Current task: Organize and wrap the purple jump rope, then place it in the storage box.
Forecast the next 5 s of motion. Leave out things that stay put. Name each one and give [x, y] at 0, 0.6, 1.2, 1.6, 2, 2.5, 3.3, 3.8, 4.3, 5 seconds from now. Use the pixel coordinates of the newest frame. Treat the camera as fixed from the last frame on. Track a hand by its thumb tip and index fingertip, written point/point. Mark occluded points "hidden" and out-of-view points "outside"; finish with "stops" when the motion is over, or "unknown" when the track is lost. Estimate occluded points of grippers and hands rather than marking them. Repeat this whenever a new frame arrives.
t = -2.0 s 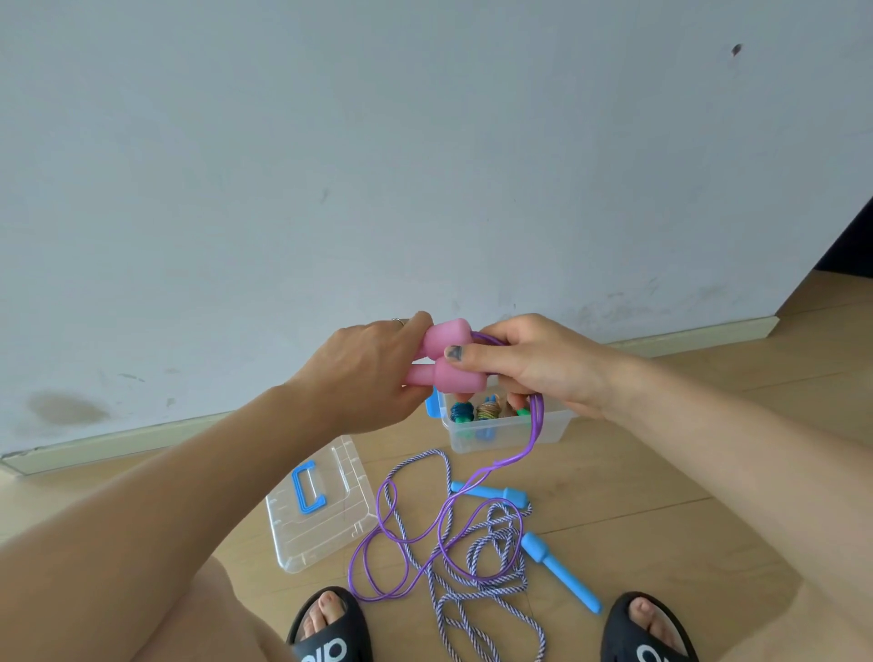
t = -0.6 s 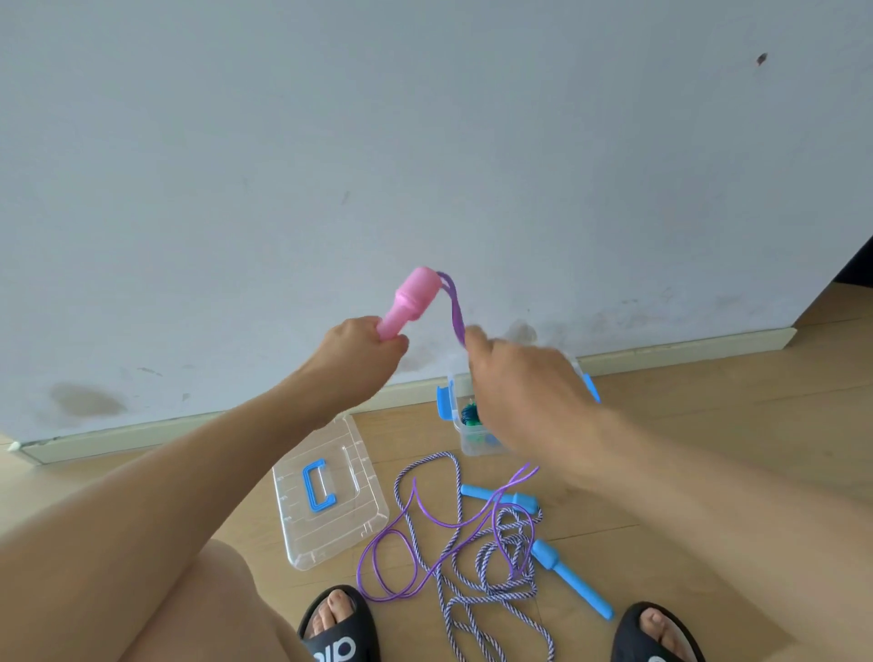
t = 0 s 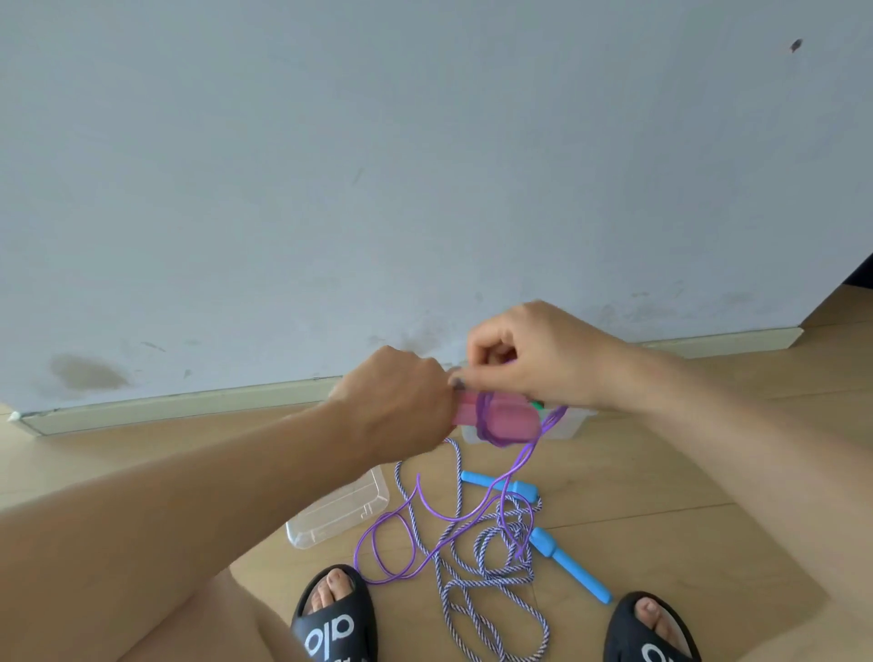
purple jump rope with pink handles: [494, 415] [497, 348] [502, 344] [434, 352] [488, 403] [513, 393] [532, 416] [461, 321] [415, 338] [473, 422]
left hand: [460, 395]/[441, 381] [465, 357]/[444, 357] [461, 347]/[440, 347] [388, 338]/[379, 339] [405, 403]/[412, 388] [451, 389]/[436, 379] [454, 405]/[452, 401] [425, 342]/[406, 353] [382, 359]/[369, 366] [426, 424]/[410, 419]
right hand: [452, 377]/[488, 381] [480, 340]/[487, 355] [499, 357]/[507, 369] [445, 398]/[494, 427] [445, 318]/[523, 332] [468, 306]/[536, 310] [486, 317]/[548, 311] [467, 367]/[486, 387] [444, 387]/[496, 407] [421, 323]/[496, 333]

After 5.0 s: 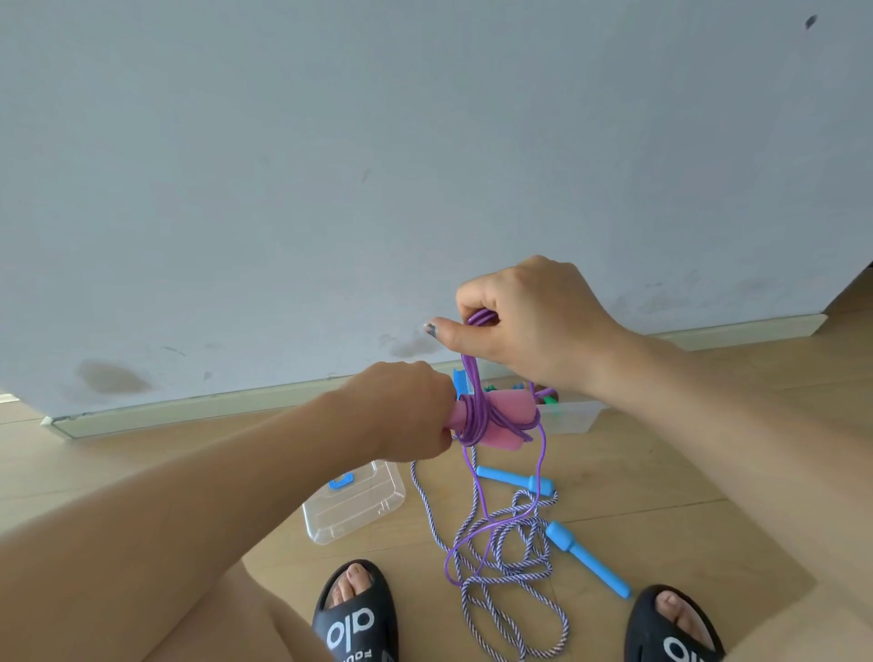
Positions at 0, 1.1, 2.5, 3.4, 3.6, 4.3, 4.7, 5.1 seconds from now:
purple jump rope with pink handles: [486, 416] [426, 346] [500, 409] [429, 327] [437, 365] [541, 426] [515, 379] [509, 349]
left hand: [439, 419]/[423, 415] [402, 382]/[385, 381] [455, 429]/[439, 423] [417, 377]/[403, 381] [399, 390]/[381, 397] [500, 434]/[478, 436] [489, 406]/[467, 405] [480, 388]/[443, 387]
right hand: [431, 319]/[506, 326] [441, 432]/[482, 459] [450, 309]/[519, 321] [464, 390]/[489, 438] [454, 415]/[497, 438] [482, 327]/[547, 336] [492, 361]/[525, 362] [502, 385]/[507, 415]

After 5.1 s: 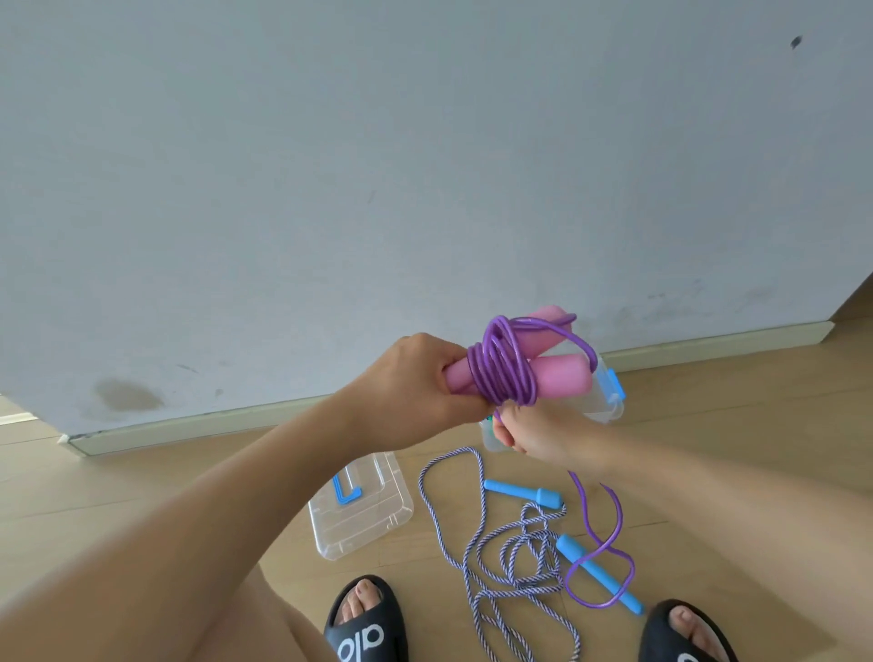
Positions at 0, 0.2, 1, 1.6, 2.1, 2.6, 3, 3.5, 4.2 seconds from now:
purple jump rope with pink handles: [510, 363] [459, 339] [524, 414] [433, 342] [512, 437] [458, 331] [479, 335] [510, 334] [463, 334]
left hand: [482, 402]/[446, 401] [435, 375]/[412, 379] [501, 417]/[480, 407] [413, 372]/[402, 377] [469, 449]/[457, 425] [454, 368]/[444, 361] [464, 365]/[455, 347] [521, 383]/[480, 296] [471, 320]/[472, 320]
right hand: [505, 399]/[511, 428] [501, 387]/[514, 427] [486, 323]/[550, 337] [471, 411]/[494, 437] [472, 340]/[536, 355] [502, 363]/[495, 392] [526, 366]/[509, 371] [515, 267]/[515, 335] [489, 327]/[487, 340]

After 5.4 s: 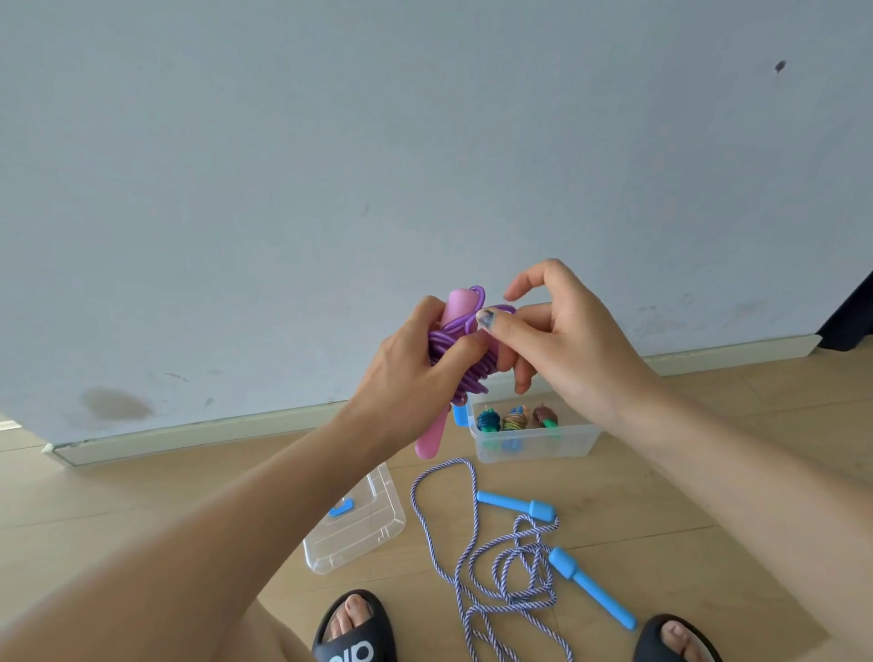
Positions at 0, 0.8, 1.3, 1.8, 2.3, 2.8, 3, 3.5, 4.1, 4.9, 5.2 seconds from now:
purple jump rope with pink handles: [461, 352] [480, 349] [468, 344] [475, 343] [469, 354] [463, 365] [455, 374] [464, 366] [505, 370] [546, 340] [564, 369]
left hand: [482, 329]/[461, 340] [496, 324]/[469, 346] [472, 317]/[460, 331] [491, 316]/[456, 333] [477, 355]/[463, 343] [496, 384]/[475, 364] [482, 384]/[475, 374] [489, 353]/[483, 366] [502, 339]/[518, 361] [534, 319]/[553, 345] [540, 354]/[551, 373]
right hand: [485, 308]/[504, 302] [498, 313]/[505, 317] [500, 321]/[491, 322] [494, 319]/[513, 332] [499, 334]/[510, 329] [488, 371]/[508, 357] [479, 353]/[512, 345] [512, 308]/[535, 305] [509, 308]/[510, 292] [544, 352]/[541, 355] [559, 382]/[572, 384]

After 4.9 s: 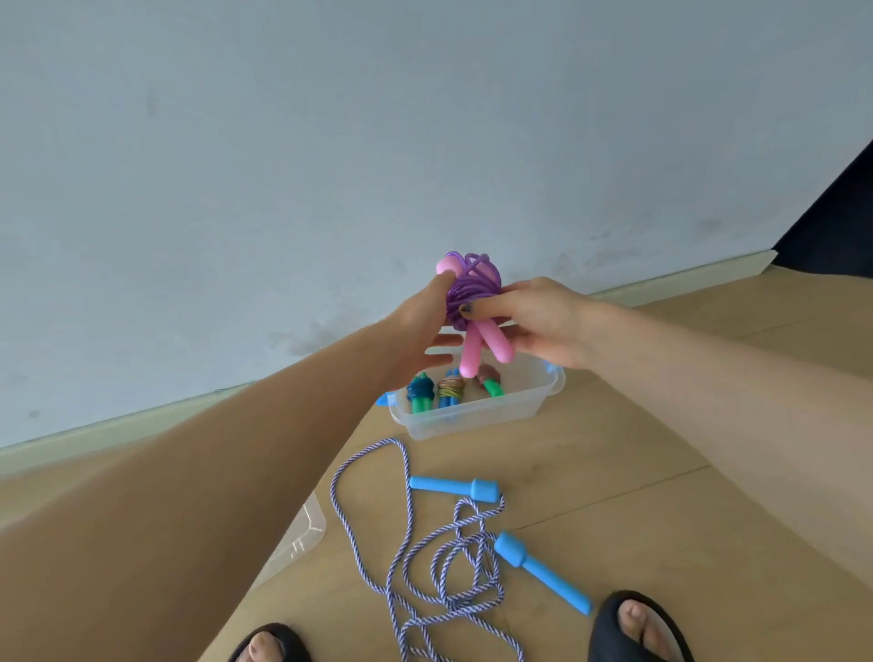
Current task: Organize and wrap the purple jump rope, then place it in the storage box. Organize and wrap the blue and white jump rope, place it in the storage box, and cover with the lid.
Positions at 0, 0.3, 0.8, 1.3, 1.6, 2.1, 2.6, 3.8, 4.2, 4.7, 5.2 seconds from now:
purple jump rope with pink handles: [472, 300] [502, 292] [499, 306] [501, 313] [498, 325] hidden hidden hidden hidden hidden hidden
blue and white jump rope with blue handles: [453, 562] [453, 562] [453, 562] [453, 562] [453, 562] [453, 562] [461, 561] [370, 413] [338, 430] [329, 398] [338, 380]
left hand: [453, 272]/[482, 305] [472, 309]/[488, 332] [493, 338]/[504, 367] [485, 352]/[487, 371] [479, 354]/[480, 369] [441, 476]/[439, 467] [430, 491]/[453, 451] [386, 446]/[383, 476] [231, 560]/[259, 549] [287, 523]/[267, 460] [259, 459]/[232, 433]
right hand: [469, 318]/[468, 319] [497, 345]/[512, 347] [508, 361]/[509, 351] [511, 366]/[511, 345] [499, 358]/[499, 348] [480, 486]/[477, 469] [517, 530]/[503, 504] [406, 409]/[399, 397] [367, 537]/[343, 431] [328, 475]/[331, 426] [317, 372]/[334, 417]

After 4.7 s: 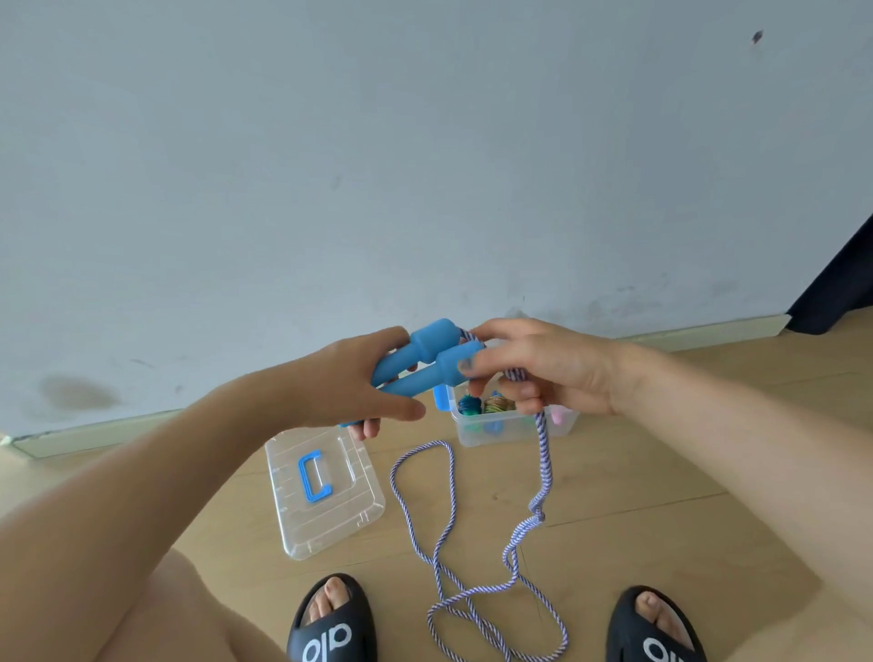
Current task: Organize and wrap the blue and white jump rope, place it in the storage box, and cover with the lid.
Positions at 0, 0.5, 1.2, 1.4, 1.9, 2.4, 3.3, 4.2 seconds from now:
blue and white jump rope with blue handles: [438, 360] [444, 350] [448, 323] [425, 305] [432, 362] [429, 360] [433, 350] [458, 402]
left hand: [428, 409]/[417, 376] [409, 378]/[400, 359] [410, 336]/[395, 329] [395, 335]/[377, 339] [402, 376]/[388, 366] [424, 376]/[384, 373] [393, 378]/[365, 368] [460, 419]/[399, 377]
right hand: [459, 377]/[451, 364] [455, 325]/[458, 354] [467, 282]/[460, 330] [483, 291]/[471, 314] [422, 415]/[455, 424] [456, 362]/[492, 380] [481, 320]/[484, 343] [422, 389]/[443, 393]

